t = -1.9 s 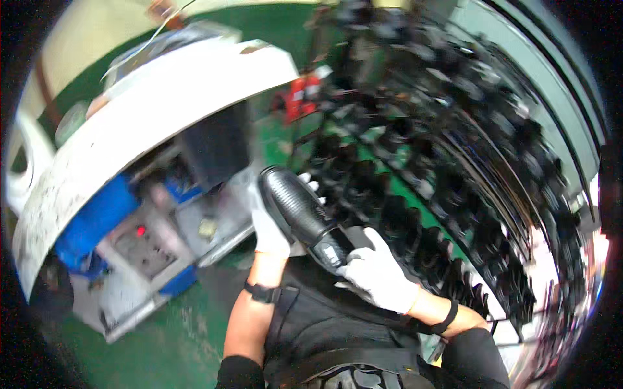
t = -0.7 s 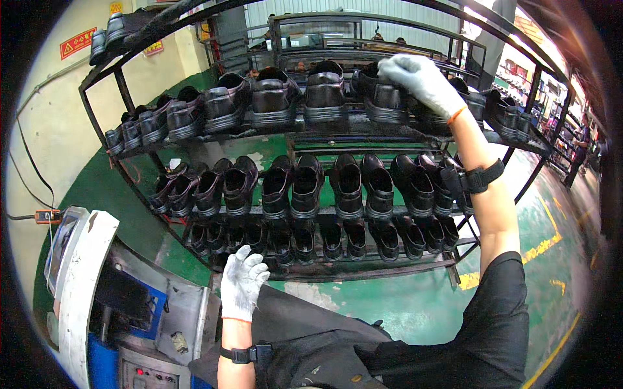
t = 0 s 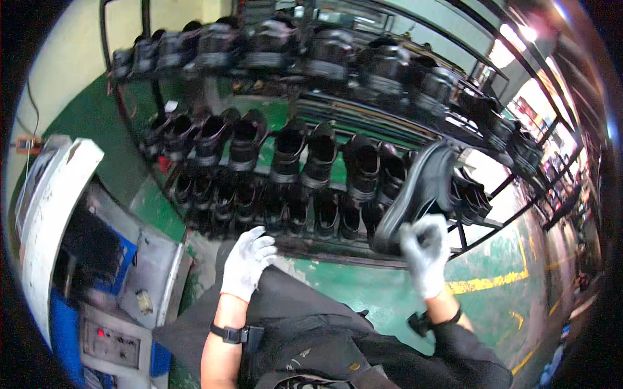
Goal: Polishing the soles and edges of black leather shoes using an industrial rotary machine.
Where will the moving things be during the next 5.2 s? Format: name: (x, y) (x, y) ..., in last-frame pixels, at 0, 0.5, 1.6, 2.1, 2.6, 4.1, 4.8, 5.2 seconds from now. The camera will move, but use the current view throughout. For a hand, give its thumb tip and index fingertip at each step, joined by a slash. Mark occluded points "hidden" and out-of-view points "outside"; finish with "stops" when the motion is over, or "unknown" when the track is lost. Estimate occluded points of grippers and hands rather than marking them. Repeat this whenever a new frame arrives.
black leather shoe: (419, 194) (175, 283) (136, 285) (132, 282) (151, 291) (133, 284) (134, 279) (155, 259)
left hand: (244, 234)/(261, 231) (158, 281)/(170, 259) (104, 281)/(113, 270) (110, 284)/(118, 273) (109, 282)/(121, 275) (112, 277)/(110, 265) (104, 282)/(104, 264) (126, 265)/(124, 249)
right hand: (401, 224)/(413, 225) (203, 300)/(207, 291) (133, 248)/(128, 254) (138, 262)/(129, 255) (140, 258)/(132, 254) (147, 259)/(141, 254) (126, 259)/(117, 248) (136, 233)/(130, 226)

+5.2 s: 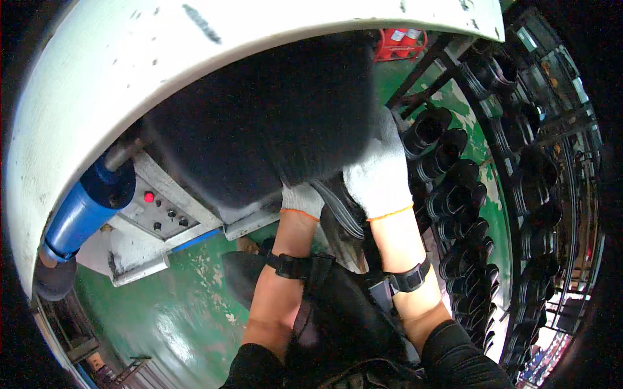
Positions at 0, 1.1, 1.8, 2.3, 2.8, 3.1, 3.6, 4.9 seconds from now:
black leather shoe: (338, 202) (328, 202) (469, 323) hidden hidden hidden hidden hidden
black leather shoe: hidden hidden hidden hidden hidden hidden (447, 354) (277, 206)
left hand: (275, 153)/(294, 135) (281, 176)/(331, 156) (475, 318)/(508, 289) (525, 378)/(528, 367) (514, 357)/(511, 355) (500, 347)/(498, 348) (434, 303)/(459, 296) (222, 158)/(250, 149)
right hand: (348, 148)/(345, 127) (314, 230)/(308, 215) outside/(442, 387) unknown

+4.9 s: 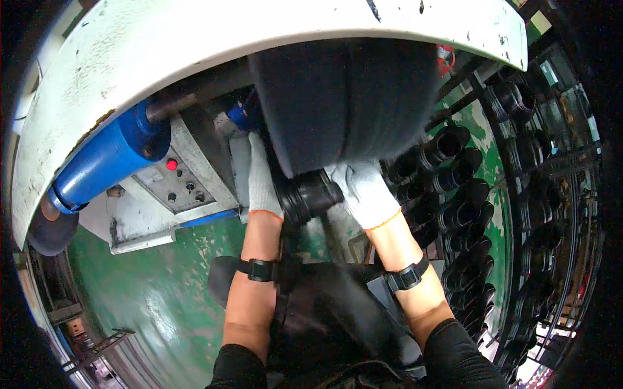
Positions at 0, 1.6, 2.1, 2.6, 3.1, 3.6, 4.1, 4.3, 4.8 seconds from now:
black leather shoe: (305, 190) (316, 192) (317, 178) (265, 160) (295, 182) (382, 191) (330, 178) (322, 176) (357, 196)
left hand: (257, 137)/(283, 134) (346, 186)/(336, 148) (277, 136)/(297, 123) (221, 138)/(240, 116) (245, 133)/(267, 117) (329, 136)/(346, 119) (302, 137)/(322, 124) (284, 148)/(309, 131) (322, 156)/(375, 150)
right hand: (334, 158)/(327, 155) (377, 161)/(368, 144) (365, 161)/(362, 161) (319, 166)/(318, 143) (318, 155)/(318, 128) (396, 148)/(394, 132) (354, 153)/(356, 125) (345, 157)/(350, 125) (360, 198)/(354, 168)

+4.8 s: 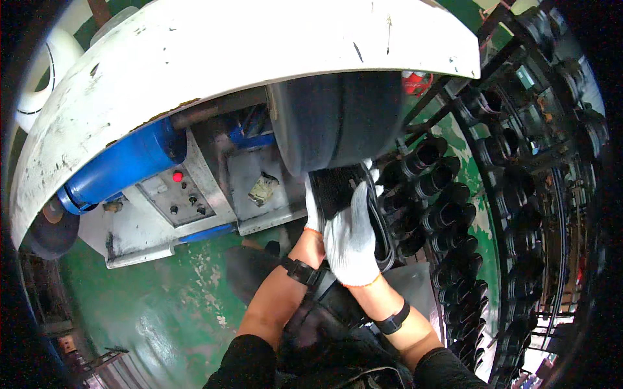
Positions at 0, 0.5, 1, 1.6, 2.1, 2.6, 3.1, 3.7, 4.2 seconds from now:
black leather shoe: (346, 199) (372, 241) (550, 354) hidden hidden hidden hidden hidden hidden
black leather shoe: hidden hidden hidden hidden hidden (464, 374) (340, 255) (315, 210) (298, 204)
left hand: (314, 166)/(359, 159) (326, 207)/(401, 214) (540, 325)/(548, 310) (513, 323)/(511, 320) (487, 310)/(487, 313) (446, 304)/(451, 305) (295, 230)/(332, 213) (269, 159)/(301, 153) (253, 148)/(269, 142)
right hand: (349, 194)/(342, 171) (365, 332)/(370, 305) unknown

